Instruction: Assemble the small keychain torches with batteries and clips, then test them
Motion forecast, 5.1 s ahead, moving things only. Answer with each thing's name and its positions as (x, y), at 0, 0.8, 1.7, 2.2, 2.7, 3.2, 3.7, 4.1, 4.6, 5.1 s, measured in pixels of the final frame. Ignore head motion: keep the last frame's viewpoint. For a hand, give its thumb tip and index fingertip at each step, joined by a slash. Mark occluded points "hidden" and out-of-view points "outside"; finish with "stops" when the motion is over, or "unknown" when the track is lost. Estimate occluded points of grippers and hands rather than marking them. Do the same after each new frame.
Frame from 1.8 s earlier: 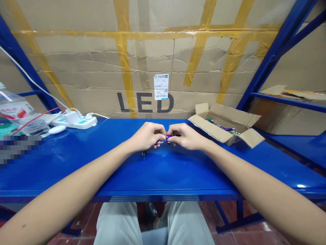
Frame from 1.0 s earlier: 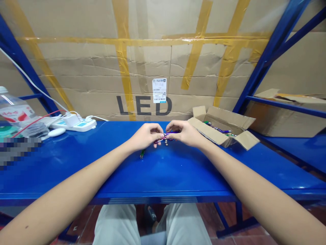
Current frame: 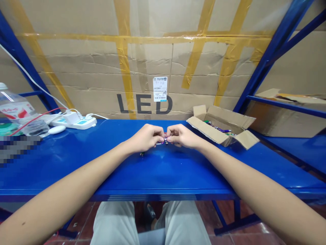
left hand: (163, 138)/(162, 141) (161, 137)/(159, 134) (160, 135)/(163, 139) (160, 133)/(161, 137) (160, 133)/(161, 137) (162, 134)/(161, 135) (165, 130)/(161, 132) (168, 131)/(162, 133) (161, 133)/(162, 136) (161, 131)/(161, 134)
right hand: (165, 140)/(170, 139) (168, 132)/(165, 136) (165, 135)/(169, 139) (168, 134)/(168, 134) (167, 134)/(167, 135) (168, 132)/(167, 132) (168, 130)/(168, 132) (170, 132)/(170, 137) (164, 135)/(166, 141) (166, 133)/(172, 133)

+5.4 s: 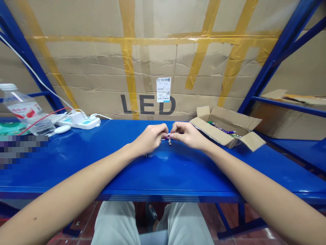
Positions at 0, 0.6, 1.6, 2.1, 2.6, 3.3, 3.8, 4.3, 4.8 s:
right hand: (168, 135)/(174, 136) (168, 132)/(169, 134) (170, 132)/(168, 133) (170, 134)/(169, 136) (168, 139)/(173, 140) (172, 133)/(170, 135) (170, 133)/(170, 139) (175, 132)/(173, 133) (171, 133)/(172, 137)

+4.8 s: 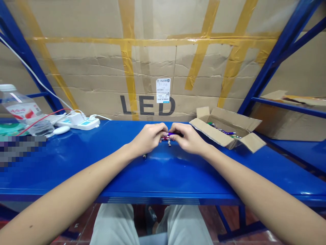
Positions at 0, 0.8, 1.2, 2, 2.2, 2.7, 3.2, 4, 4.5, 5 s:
left hand: (164, 133)/(165, 136) (167, 132)/(165, 133) (166, 132)/(165, 134) (167, 133)/(166, 136) (167, 133)/(165, 135) (164, 133)/(165, 138) (164, 135)/(167, 138) (172, 133)/(166, 134) (171, 133)/(167, 135) (169, 126)/(167, 132)
right hand: (170, 135)/(172, 138) (171, 132)/(168, 133) (169, 133)/(168, 136) (171, 136)/(171, 136) (172, 135)/(173, 138) (168, 135)/(171, 140) (168, 135)/(172, 140) (169, 134)/(168, 136) stops

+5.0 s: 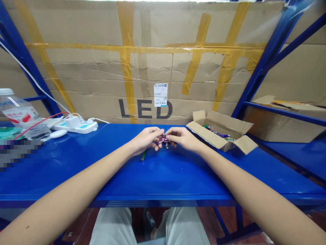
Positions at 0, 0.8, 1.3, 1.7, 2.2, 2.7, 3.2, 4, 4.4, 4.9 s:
purple keychain torch: (168, 138) (170, 138) (166, 154) (168, 157) stops
purple carabiner clip: hidden hidden (155, 131) (160, 128) (164, 131) (167, 133) (168, 136) (173, 141) (179, 150) (181, 150)
left hand: (166, 130)/(164, 135) (163, 132)/(162, 132) (159, 129)/(157, 127) (163, 130)/(161, 126) (164, 133)/(161, 129) (162, 136)/(163, 136) (163, 137)/(162, 138) (159, 134)/(164, 131) (159, 143)/(160, 143) (160, 139)/(163, 139)
right hand: (165, 137)/(165, 139) (165, 135)/(167, 136) (160, 157)/(161, 156) (162, 139)/(163, 137) (165, 131)/(168, 132) (167, 132)/(170, 133) (168, 134)/(173, 135) (178, 142)/(178, 143) (181, 154)/(180, 153) (187, 147)/(184, 147)

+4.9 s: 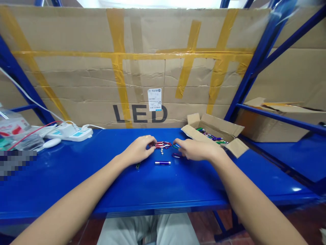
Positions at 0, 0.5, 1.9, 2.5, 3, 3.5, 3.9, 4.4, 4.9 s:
small open cardboard box of torches: (214, 135) (214, 133) (160, 124) stops
left hand: (154, 146)/(157, 146) (146, 139)/(149, 139) (158, 122)/(160, 124) (156, 129)/(161, 125) (156, 127)/(159, 127) (156, 121)/(156, 120) (145, 137)/(146, 136) (155, 128)/(156, 130) (155, 129)/(158, 132)
right hand: (181, 154)/(178, 153) (210, 147)/(212, 145) (169, 133)/(167, 134) (170, 136)/(166, 134) stops

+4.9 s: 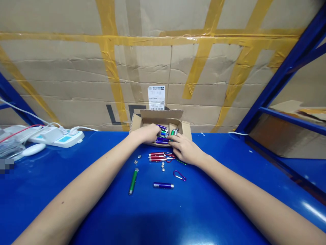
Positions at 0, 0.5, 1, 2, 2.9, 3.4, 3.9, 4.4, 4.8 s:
left hand: (155, 136)/(158, 139) (148, 128)/(153, 130) (153, 140)/(159, 134) (160, 127)/(162, 125) (154, 125)/(158, 125) (155, 131)/(159, 132) (166, 136)/(169, 138) (162, 135)/(167, 138) (167, 134)/(169, 135)
right hand: (173, 147)/(167, 146) (174, 146)/(167, 137) (174, 146)/(167, 140) (173, 147)/(167, 144) (173, 147)/(168, 144) (173, 147)/(167, 143) (173, 147)/(168, 145) (174, 147)/(168, 144) (175, 146)/(168, 135)

